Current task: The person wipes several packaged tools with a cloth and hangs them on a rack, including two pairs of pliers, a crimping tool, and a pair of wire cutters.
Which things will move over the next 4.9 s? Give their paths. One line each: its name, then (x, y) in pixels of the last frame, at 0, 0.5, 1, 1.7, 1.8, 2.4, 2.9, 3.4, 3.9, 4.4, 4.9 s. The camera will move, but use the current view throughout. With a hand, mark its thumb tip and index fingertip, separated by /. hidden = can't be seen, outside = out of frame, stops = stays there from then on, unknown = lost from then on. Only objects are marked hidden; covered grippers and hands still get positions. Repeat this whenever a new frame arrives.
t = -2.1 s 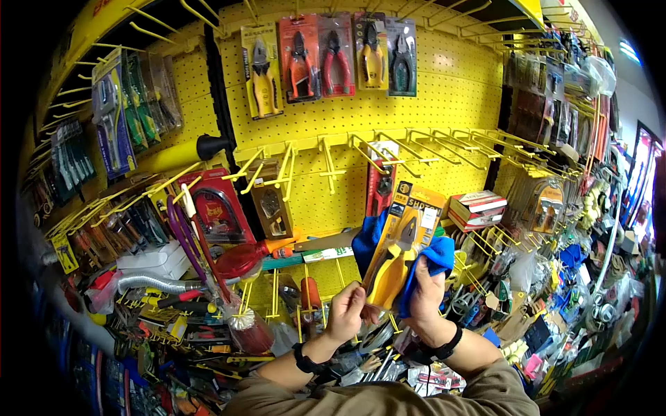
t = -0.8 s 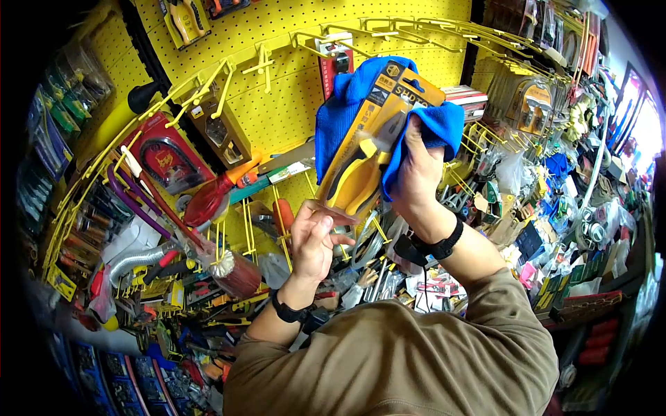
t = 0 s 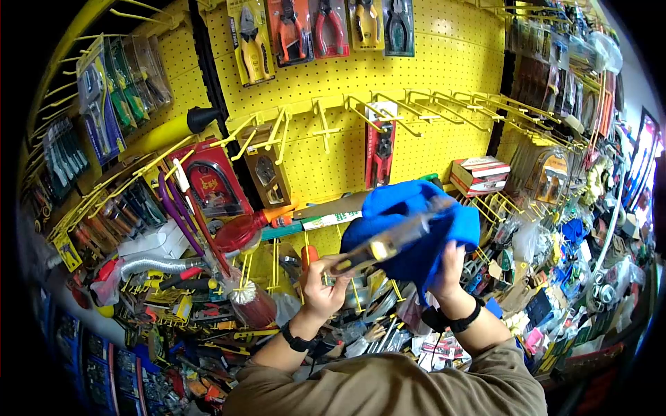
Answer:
yellow-handled pliers in yellow blister pack: (390, 241) (391, 266) (400, 275) (401, 286) (404, 279) (403, 279) (403, 273) (411, 269) (433, 253) (450, 250) (419, 254)
blue cloth: (414, 231) (430, 273) (442, 263) (448, 266) (454, 263) (441, 275) (450, 269) (463, 239) (422, 254) (436, 257) (449, 260)
left hand: (351, 268)/(334, 261) (340, 264)/(324, 259) (345, 273)/(335, 257) (346, 291)/(338, 272) (343, 283)/(337, 266) (355, 270)/(347, 258) (370, 280)/(358, 259) (378, 291)/(410, 263) (399, 251)/(425, 244) (394, 242)/(424, 235) (410, 265)/(418, 259)
right hand: (451, 239)/(437, 209) (441, 264)/(432, 235) (454, 272)/(446, 235) (449, 278)/(449, 243) (446, 276)/(454, 245) (436, 278)/(433, 261) (435, 267)/(439, 256) (502, 225)/(460, 218) (456, 246)/(439, 230) (439, 269)/(451, 247) (426, 261)/(435, 253)

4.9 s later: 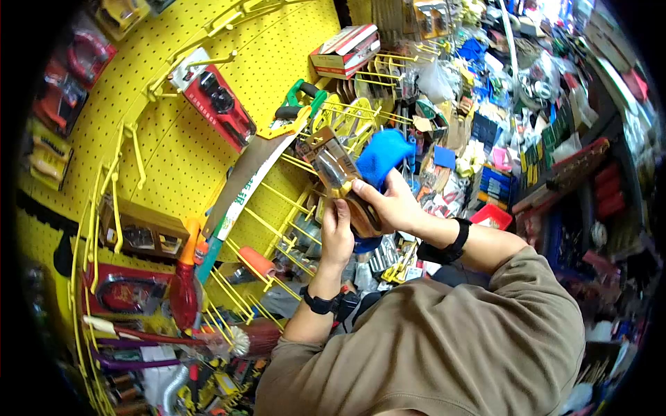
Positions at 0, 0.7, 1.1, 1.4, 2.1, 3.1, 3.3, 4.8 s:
yellow-handled pliers in yellow blister pack: (341, 179) (450, 172) (463, 188) (455, 196) (390, 232) (325, 231) (277, 203) hidden
blue cloth: (380, 164) (525, 168) (507, 214) (508, 230) (545, 243) hidden hidden hidden
left hand: (341, 199)/(345, 182) (452, 188)/(445, 175) (459, 191)/(457, 184) (452, 201)/(450, 192) (370, 252)/(378, 237) (322, 274)/(336, 248) (347, 285)/(322, 252) (77, 250)/(80, 210)
right hand: (355, 182)/(357, 165) (542, 162)/(538, 149) (501, 217)/(506, 211) (507, 231)/(516, 227) (426, 262)/(412, 242) (377, 216)/(348, 219) (333, 189)/(309, 194) unknown

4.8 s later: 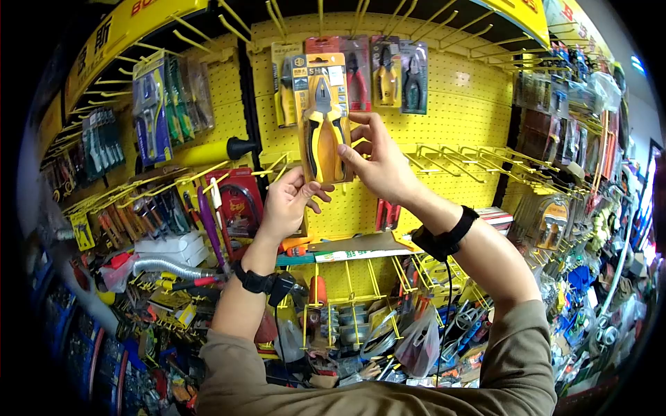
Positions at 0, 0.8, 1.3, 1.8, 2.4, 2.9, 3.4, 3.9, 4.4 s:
yellow-handled pliers in yellow blister pack: (324, 118) (411, 89) (406, 89) (465, 93) (495, 69) (498, 68) (497, 68) (505, 55) (479, 118)
left hand: (318, 179)/(322, 168) (388, 160)/(381, 168) (394, 179)/(389, 180) (436, 177)/(419, 160) (433, 174)/(428, 165) (434, 173)/(429, 166) (433, 173)/(428, 166) (433, 174)/(428, 166) (429, 160)/(419, 147)
right hand: (340, 146)/(352, 118) (420, 107)/(433, 90) (414, 107)/(425, 90) (470, 110)/(480, 96) (499, 82)/(510, 72) (503, 76)/(508, 69) (502, 64)/(504, 73) (492, 59)/(523, 53) (490, 162)/(511, 106)

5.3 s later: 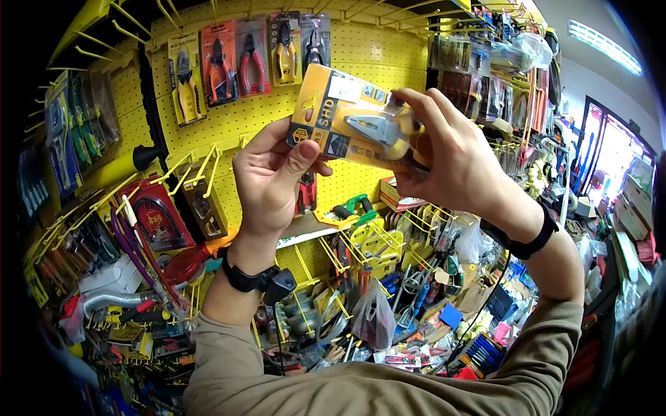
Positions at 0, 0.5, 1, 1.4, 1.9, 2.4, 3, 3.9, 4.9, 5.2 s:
yellow-handled pliers in yellow blister pack: (362, 123) (415, 23) (407, 26) (380, 41) (355, 50) (347, 53) stops
left hand: (311, 141)/(315, 118) (340, 141)/(329, 123) (339, 151)/(327, 141) (342, 146)/(326, 144) (335, 143)/(325, 145) (335, 142)/(324, 146) (351, 140)/(332, 122) (423, 346)/(419, 343) (405, 376)/(397, 365) (400, 375)/(395, 362)
right hand: (408, 164)/(403, 95) (408, 36)/(438, 16) (395, 30)/(428, 24) (360, 42)/(396, 33) (338, 54)/(359, 50) (359, 35)/(375, 33) (493, 346)/(486, 323) (459, 383)/(466, 382) (468, 382)/(468, 385) (462, 383)/(467, 387)

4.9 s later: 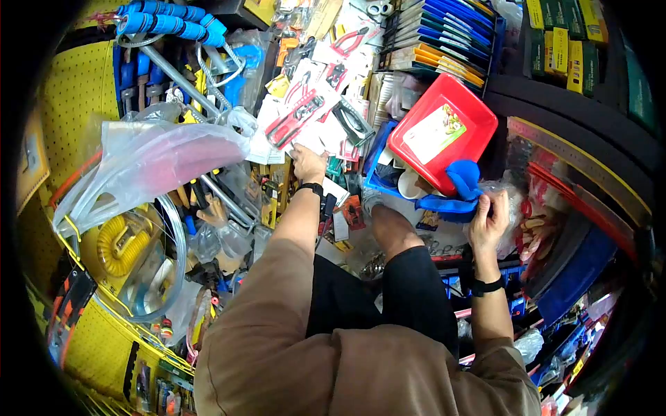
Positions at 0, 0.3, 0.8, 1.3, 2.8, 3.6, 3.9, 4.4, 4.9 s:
blue cloth: (463, 185) (461, 211) (430, 249) outside hidden hidden outside outside outside
orange-handled cutters in orange blister pack: (310, 137) (304, 151) (271, 230) (211, 401) hidden hidden hidden hidden hidden
crimping tool in red pack: (295, 119) (298, 126) (304, 184) stops
left hand: (327, 152)/(296, 145) (317, 167)/(287, 146) (282, 251)/(279, 238) outside/(218, 391) unknown
right hand: (484, 190)/(483, 195) (470, 214)/(484, 211) (451, 305)/(455, 286) unknown

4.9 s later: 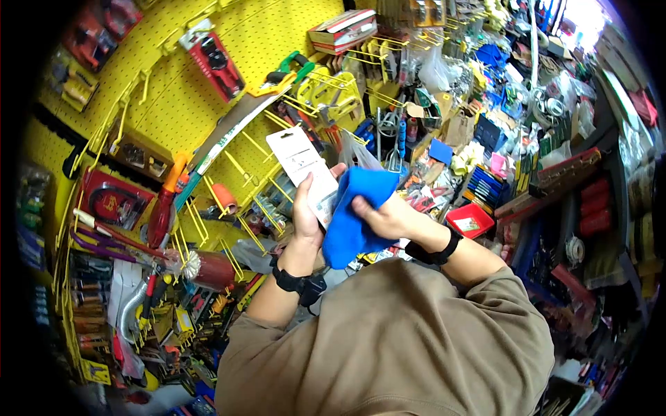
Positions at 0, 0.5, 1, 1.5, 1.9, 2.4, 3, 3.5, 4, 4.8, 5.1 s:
blue cloth: (359, 214) (365, 167) (454, 166) (470, 236) (469, 235) (469, 235) hidden hidden hidden hidden hidden
orange-handled cutters in orange blister pack: (308, 175) (376, 224) (400, 190) (400, 183) (407, 172) (340, 168) (297, 155) (213, 143) hidden hidden hidden
left hand: (307, 168)/(331, 158) (377, 184)/(411, 191) (399, 197)/(417, 189) (405, 189)/(409, 181) (414, 189)/(407, 175) (343, 185)/(321, 157) (290, 215)/(287, 201) (218, 210)/(213, 198) (89, 166)/(85, 156) unknown
right hand: (349, 200)/(346, 188) (401, 177)/(388, 137) (493, 149)/(484, 148) (475, 231)/(485, 230) (434, 172)/(426, 171) (356, 127)/(348, 130) (304, 100)/(302, 108) (196, 82)/(204, 86) unknown

